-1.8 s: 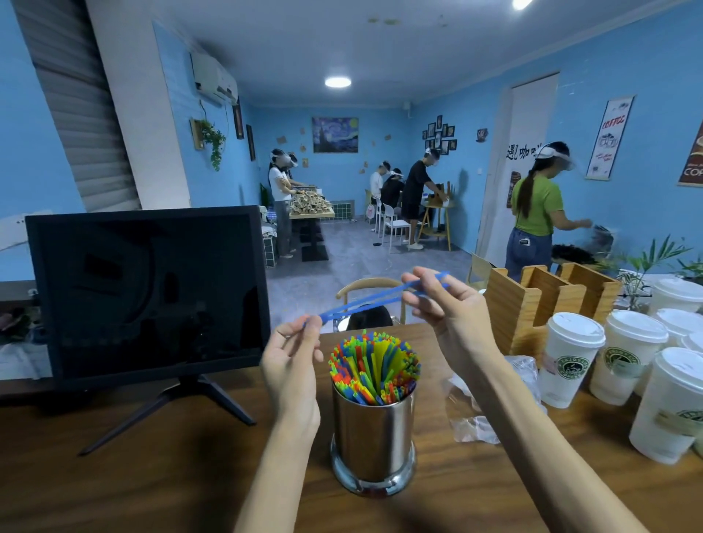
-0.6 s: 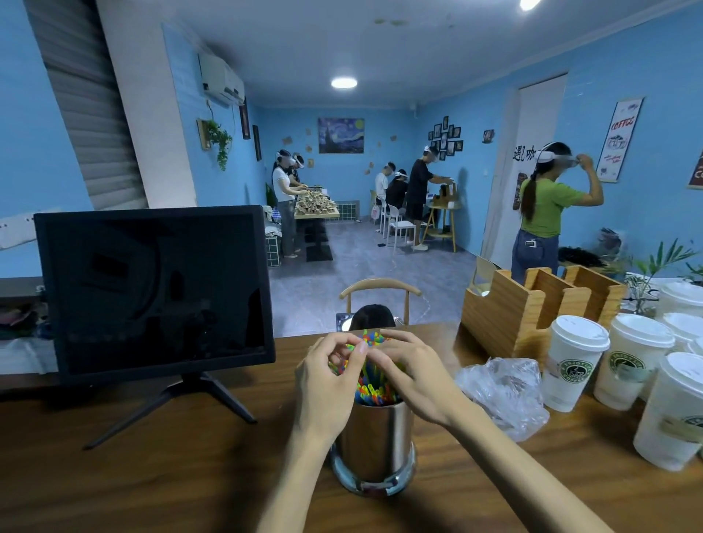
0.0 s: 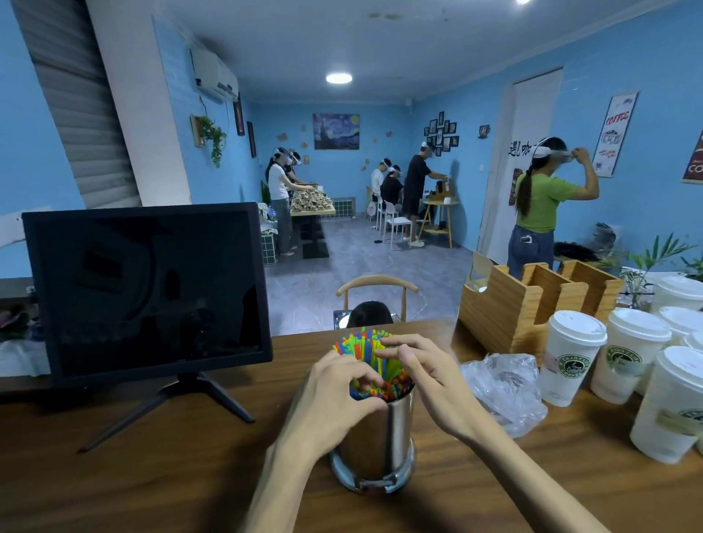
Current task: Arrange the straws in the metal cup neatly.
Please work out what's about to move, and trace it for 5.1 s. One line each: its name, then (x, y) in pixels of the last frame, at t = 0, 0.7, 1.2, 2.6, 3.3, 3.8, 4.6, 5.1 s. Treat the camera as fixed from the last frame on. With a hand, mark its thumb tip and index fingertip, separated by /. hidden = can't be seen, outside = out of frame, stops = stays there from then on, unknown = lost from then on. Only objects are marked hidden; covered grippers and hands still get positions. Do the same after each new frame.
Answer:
left hand: (389, 402)/(383, 386) (373, 372)/(373, 354) (368, 381)/(381, 364) (395, 395)/(383, 373) (391, 393)/(385, 379) (389, 375)/(383, 368) (373, 324)/(375, 304) (372, 319)/(361, 301)
right hand: (403, 345)/(376, 351) (378, 391)/(375, 368) (382, 396)/(383, 379) (390, 400)/(390, 374) (388, 398)/(386, 379) (386, 393)/(396, 381) (377, 334)/(385, 315) (371, 324)/(378, 308)

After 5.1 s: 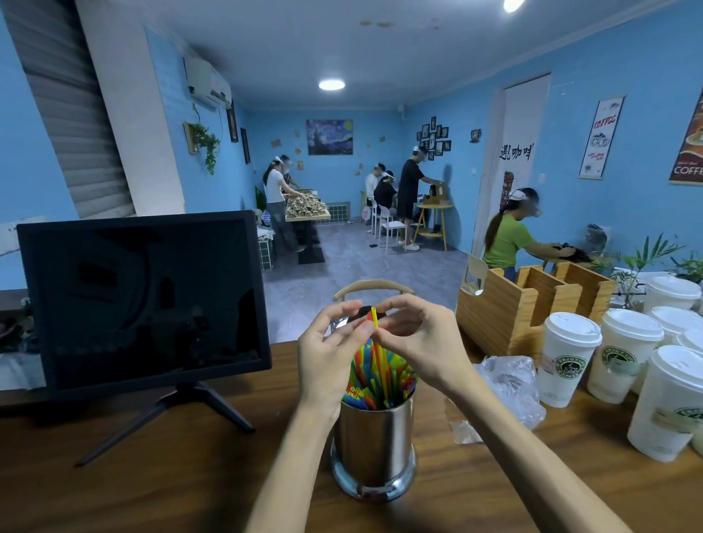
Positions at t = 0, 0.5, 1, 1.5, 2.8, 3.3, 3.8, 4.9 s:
bunch of yellow and red straws: (380, 354) (381, 345) (379, 341) (381, 335) (356, 293) (366, 284) (374, 331) hidden
left hand: (372, 326)/(360, 308) (387, 348)/(386, 338) (386, 341)/(385, 334) (385, 332)/(386, 326) (349, 292)/(345, 289) (357, 289)/(356, 285) (354, 302)/(361, 309) (334, 343)/(335, 338)
right hand: (371, 330)/(377, 314) (375, 303)/(380, 276) (372, 298)/(375, 273) (380, 294)/(381, 267) (396, 305)/(408, 313) (394, 269)/(392, 270) (362, 301)/(367, 293) (377, 334)/(365, 317)

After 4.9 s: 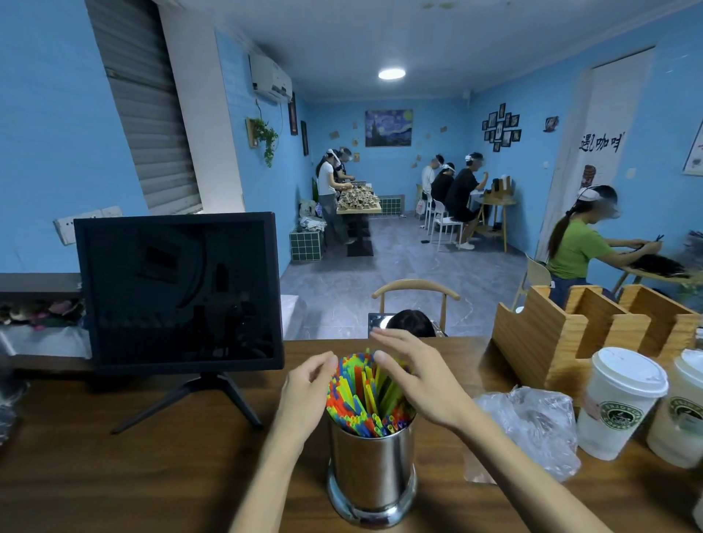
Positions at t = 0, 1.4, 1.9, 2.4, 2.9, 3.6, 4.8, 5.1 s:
pair of blue and red straws: hidden hidden hidden hidden hidden (375, 290) (390, 315) (396, 307)
left hand: (333, 356)/(338, 350) (353, 364)/(357, 365) (355, 372)/(355, 368) (359, 392)/(363, 387) (359, 363)/(362, 365) (300, 247)/(311, 237) (364, 364)/(362, 353) (350, 366)/(359, 360)
right hand: (376, 353)/(369, 332) (381, 368)/(375, 347) (381, 370)/(375, 349) (382, 370)/(375, 350) (382, 371)/(376, 351) (414, 318)/(403, 316) (391, 288)/(386, 273) (399, 279)/(393, 261)

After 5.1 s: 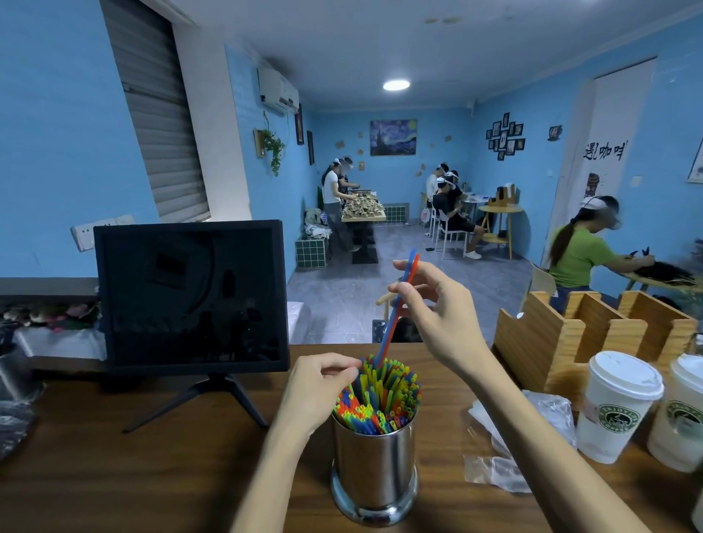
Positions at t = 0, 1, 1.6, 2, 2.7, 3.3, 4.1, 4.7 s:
single blue straw: hidden (382, 361) (341, 326) (364, 363) hidden hidden hidden hidden
left hand: (353, 366)/(361, 360) (355, 360)/(362, 356) (304, 310)/(310, 308) (366, 334)/(361, 314) (361, 390)/(361, 385) (349, 363)/(357, 352) (356, 361)/(356, 357) (360, 375)/(361, 373)
right hand: (399, 283)/(393, 266) (380, 329)/(381, 330) (397, 342)/(401, 348) (371, 374)/(379, 379) (367, 390)/(366, 382) (382, 369)/(372, 351) (379, 376)/(361, 358) (375, 376)/(363, 360)

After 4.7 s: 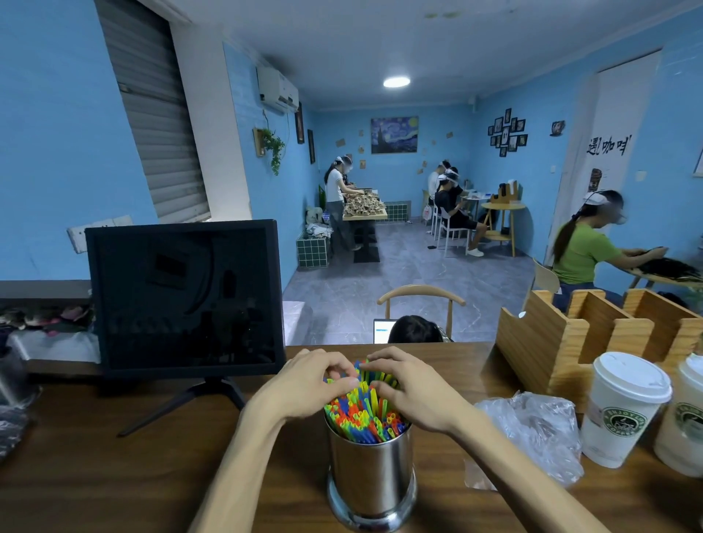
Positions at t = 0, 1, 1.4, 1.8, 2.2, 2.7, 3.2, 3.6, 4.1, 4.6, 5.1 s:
bunch of green, red and yellow straws: hidden (353, 366) (354, 354) (353, 354) (353, 354) (353, 357) (380, 325) (352, 337) (352, 303) (353, 327) hidden
left hand: (356, 379)/(356, 377) (354, 322)/(359, 323) (346, 324)/(359, 301) (350, 315)/(357, 298) (357, 318)/(360, 295) (338, 302)/(337, 288) (329, 300)/(328, 285) (351, 294)/(346, 274) (332, 298)/(337, 305) (358, 306)/(358, 320) (358, 378)/(365, 383)
right hand: (371, 380)/(359, 362) (347, 350)/(345, 350) (348, 332)/(340, 322) (343, 330)/(339, 323) (344, 329)/(340, 325) (345, 345)/(344, 341) (388, 288)/(401, 253) (348, 317)/(348, 310) (383, 290)/(406, 272) (358, 367)/(371, 359) (357, 358)/(347, 334)

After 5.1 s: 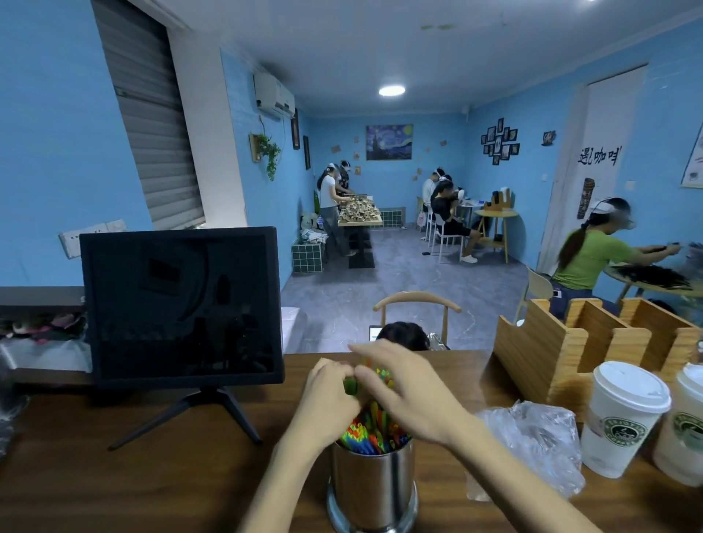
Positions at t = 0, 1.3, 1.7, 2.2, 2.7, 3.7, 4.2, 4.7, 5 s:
bunch of two red straws and one blue straw: hidden hidden hidden hidden hidden hidden (352, 374) (359, 322) (361, 309)
left hand: (360, 389)/(367, 393) (346, 369)/(347, 362) (342, 364)/(344, 361) (337, 374)/(343, 366) (346, 366)/(352, 357) (355, 379)/(357, 380) (356, 333)/(366, 334) (314, 258)/(323, 246) (292, 281)/(290, 269)
right hand: (360, 369)/(349, 344) (372, 376)/(376, 374) (378, 373)/(374, 364) (391, 377)/(375, 364) (387, 372)/(374, 365) (377, 375)/(366, 368) (355, 373)/(351, 354) (377, 352)/(368, 362) (409, 357)/(386, 324)

